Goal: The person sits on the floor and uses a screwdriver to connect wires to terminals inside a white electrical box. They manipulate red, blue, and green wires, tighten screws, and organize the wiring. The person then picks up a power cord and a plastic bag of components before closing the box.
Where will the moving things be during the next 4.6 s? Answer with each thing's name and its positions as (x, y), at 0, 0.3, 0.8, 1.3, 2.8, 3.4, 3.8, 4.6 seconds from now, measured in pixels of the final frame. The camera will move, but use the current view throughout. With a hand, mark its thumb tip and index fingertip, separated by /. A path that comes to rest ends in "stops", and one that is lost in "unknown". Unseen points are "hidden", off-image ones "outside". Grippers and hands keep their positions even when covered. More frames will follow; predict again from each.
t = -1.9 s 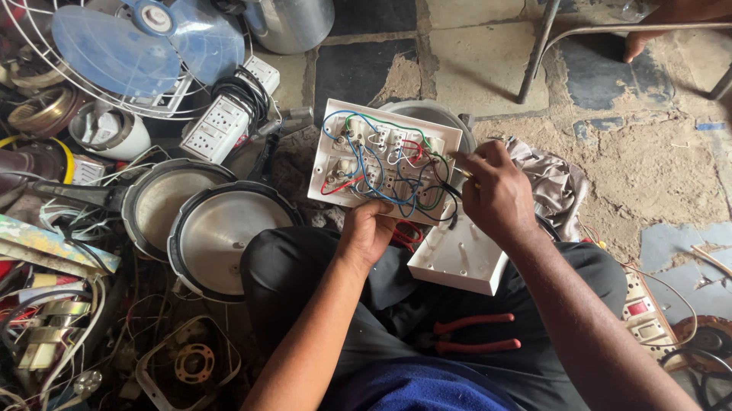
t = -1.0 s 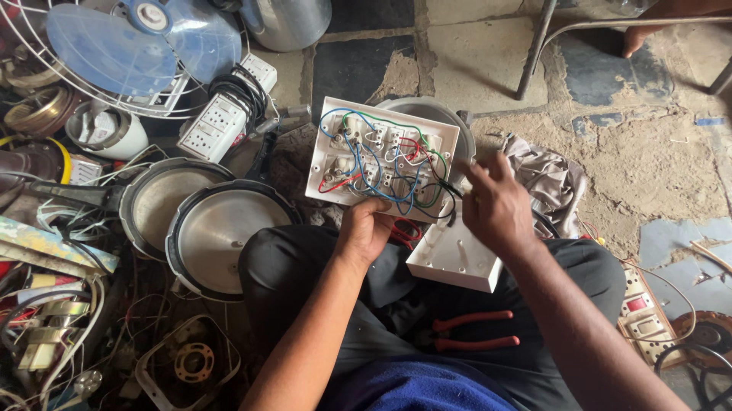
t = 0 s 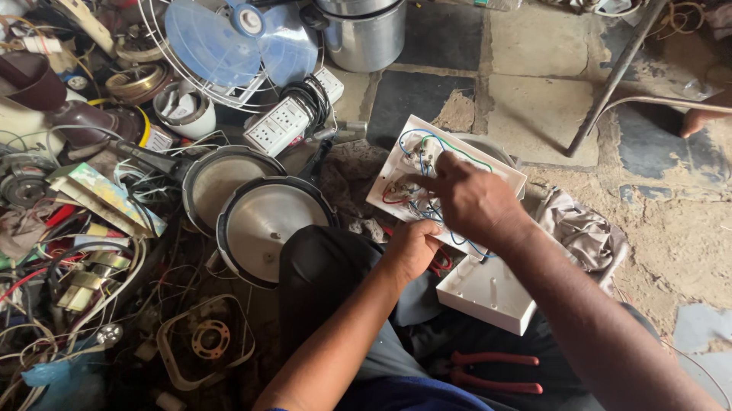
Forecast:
small yellow screwdriver: (531, 230) (550, 250) (581, 283) (512, 282) (500, 283) (493, 275) (494, 286) (500, 273)
right hand: (438, 183)/(402, 174) (444, 209)/(411, 190) (568, 268)/(568, 243) (501, 277)/(493, 251) (490, 279)/(482, 259) (485, 275)/(487, 233) (490, 285)/(483, 261) (494, 274)/(490, 250)

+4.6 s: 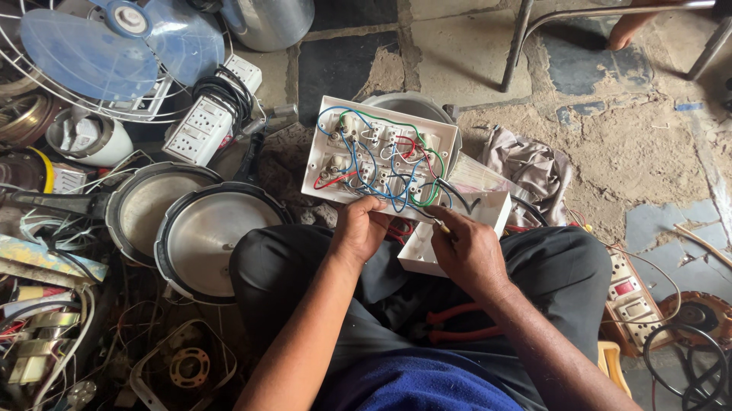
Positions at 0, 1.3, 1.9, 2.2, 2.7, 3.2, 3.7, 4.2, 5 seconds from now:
small yellow screwdriver: (444, 228) (474, 199) (471, 202) (472, 202) (475, 198) (473, 194) (471, 194) (462, 206) (440, 206)
black power cord: (456, 195) (450, 192) (450, 194) (450, 195) (449, 194) (445, 191) (445, 186) (452, 193) (452, 193)
right hand: (438, 231)/(430, 208) (454, 202)/(454, 190) (454, 205)/(453, 192) (455, 204)/(453, 187) (452, 203)/(455, 201) (446, 201)/(448, 203) (446, 204)/(441, 195) (435, 219)/(441, 211) (427, 207)/(431, 187)

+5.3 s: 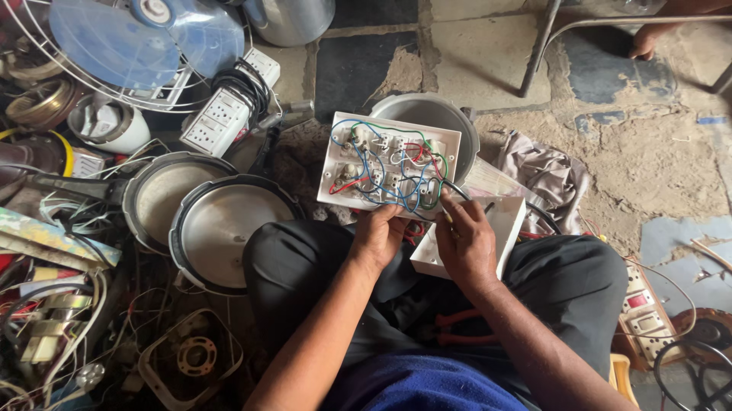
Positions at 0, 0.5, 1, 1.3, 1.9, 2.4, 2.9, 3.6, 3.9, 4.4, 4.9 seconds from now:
white switchboard panel with colored wires: (389, 167) (392, 165) (395, 166) (402, 167) (411, 168) (410, 168) (411, 172) (410, 178) (411, 177) (414, 177) (417, 181)
small yellow screwdriver: (447, 216) (430, 226) (456, 214) (464, 224) (465, 228) (468, 227) (467, 230) (467, 230) (469, 229) stops
left hand: (398, 202)/(403, 185) (399, 209)/(399, 185) (400, 210)/(404, 188) (402, 207)/(404, 185) (396, 207)/(392, 186) (366, 210)/(342, 207) (397, 221)/(389, 210) (385, 206)/(377, 210) (391, 223)/(386, 207) (373, 218)/(373, 197) (384, 178)/(382, 150)
right hand: (440, 218)/(442, 194) (433, 229)/(436, 208) (445, 214)/(441, 218) (450, 211)/(442, 213) (452, 214)/(446, 218) (455, 217)/(448, 219) (454, 220)/(447, 223) (453, 221)/(445, 220) (455, 220)/(446, 218) (458, 221)/(449, 221) (459, 223)/(451, 223)

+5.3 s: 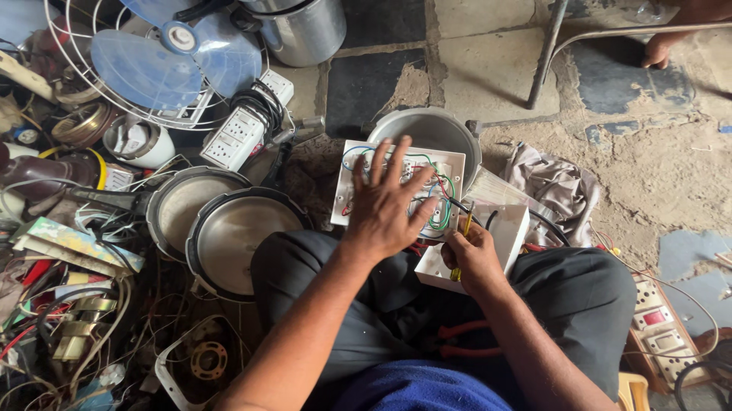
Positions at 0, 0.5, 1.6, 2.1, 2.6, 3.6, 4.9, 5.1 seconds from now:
white switchboard panel with colored wires: (398, 191) (398, 191) (377, 185) (377, 186) (379, 186) (385, 162) (379, 146) (377, 146)
small yellow screwdriver: (463, 240) (463, 237) (494, 240) (473, 215) (481, 204) (440, 315) (388, 132) (387, 133)
black power cord: (468, 211) (468, 211) (468, 211) (468, 211) (459, 208) (454, 197) stops
left hand: (435, 199)/(425, 170) (334, 198)/(299, 181) (378, 222)/(380, 206) (377, 221)/(383, 208) (375, 223)/(382, 209) (380, 188)/(383, 178) (387, 186)/(390, 160) (387, 186)/(387, 159)
right hand: (448, 230)/(441, 230) (446, 227)/(443, 231) (466, 238)/(483, 206) (448, 217)/(460, 182) (459, 213)/(464, 198) (440, 325)/(436, 309) (394, 140)/(392, 132) (392, 144)/(393, 134)

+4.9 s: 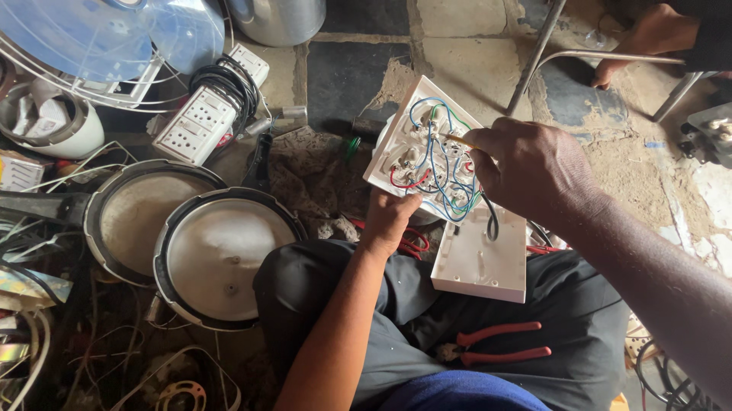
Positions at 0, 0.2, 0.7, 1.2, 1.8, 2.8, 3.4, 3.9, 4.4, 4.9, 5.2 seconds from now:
white switchboard panel with colored wires: (430, 153) (430, 153) (433, 152) (436, 153) (438, 151) (441, 154) (440, 156) (434, 155) (432, 159) (456, 176) (455, 175)
small yellow screwdriver: (464, 142) (464, 142) (467, 142) (473, 143) (472, 144) (497, 147) (478, 139) (526, 149) (605, 256) (492, 105) (488, 91)
left hand: (419, 196)/(421, 168) (420, 196)/(419, 166) (421, 196)/(422, 167) (423, 196)/(424, 165) (424, 197)/(425, 164) (426, 198)/(429, 165) (426, 199)/(430, 173) (420, 195)/(415, 166) (414, 203)/(412, 174) (438, 213)/(439, 180) (436, 218)/(439, 187)
right hand: (474, 152)/(469, 141) (473, 155)/(469, 144) (477, 154)/(474, 141) (489, 151)/(482, 144) (485, 153)/(482, 143) (499, 149)/(493, 144) (481, 148)/(476, 136) (540, 158)/(530, 148) (616, 274)/(608, 262) (461, 112)/(474, 103) (465, 116)/(473, 108)

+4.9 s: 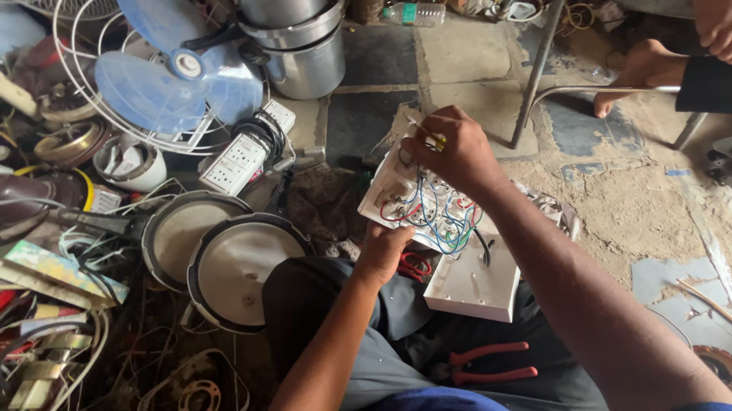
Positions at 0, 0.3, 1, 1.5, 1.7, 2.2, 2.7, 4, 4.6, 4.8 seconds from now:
white switchboard panel with colored wires: (426, 198) (425, 198) (432, 192) (430, 192) (426, 191) (394, 198) (396, 193) (384, 193) stops
small yellow screwdriver: (430, 137) (435, 127) (408, 212) (484, 246) (512, 259) (579, 289) (531, 250) (549, 255) (598, 232) hidden
left hand: (411, 229)/(412, 202) (411, 234)/(413, 208) (418, 231)/(420, 216) (415, 235)/(417, 222) (411, 237)/(403, 216) (387, 232)/(379, 206) (386, 232)/(379, 207) (377, 209)/(363, 195) (375, 229)/(363, 223) (435, 269)/(433, 258)
right hand: (405, 144)/(417, 137) (417, 147)/(427, 141) (394, 218)/(409, 212) (397, 235)/(390, 229) (400, 239)/(379, 218) (553, 281)/(554, 267) (511, 256)/(525, 267) (541, 247)/(545, 229) (589, 243)/(588, 238) (550, 233)/(543, 227)

